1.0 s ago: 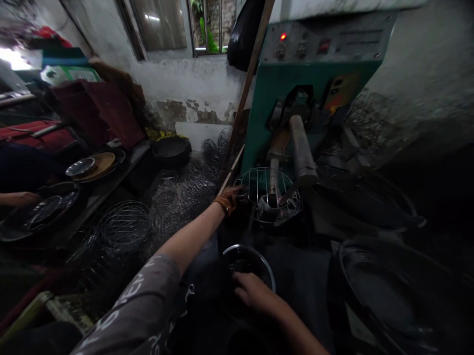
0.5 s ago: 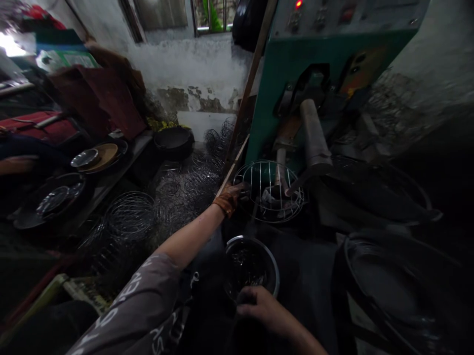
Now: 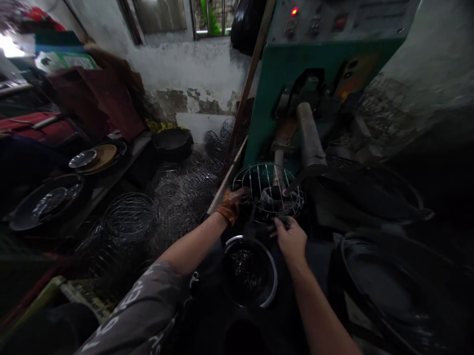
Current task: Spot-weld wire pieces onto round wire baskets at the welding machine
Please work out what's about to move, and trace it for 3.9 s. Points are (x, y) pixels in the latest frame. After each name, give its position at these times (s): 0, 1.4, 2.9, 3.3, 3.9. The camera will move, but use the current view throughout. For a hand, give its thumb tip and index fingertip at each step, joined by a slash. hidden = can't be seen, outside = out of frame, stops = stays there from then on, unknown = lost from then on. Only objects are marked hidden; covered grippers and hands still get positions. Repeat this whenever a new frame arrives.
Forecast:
round wire basket: (267, 191) (271, 181) hidden (270, 187) (271, 190)
small wire piece: (277, 222) (285, 197) hidden hidden hidden
right hand: (273, 215)/(276, 220) (282, 199)/(282, 202) (244, 280)/(233, 277) (244, 280)/(235, 279) (262, 231)/(263, 235)

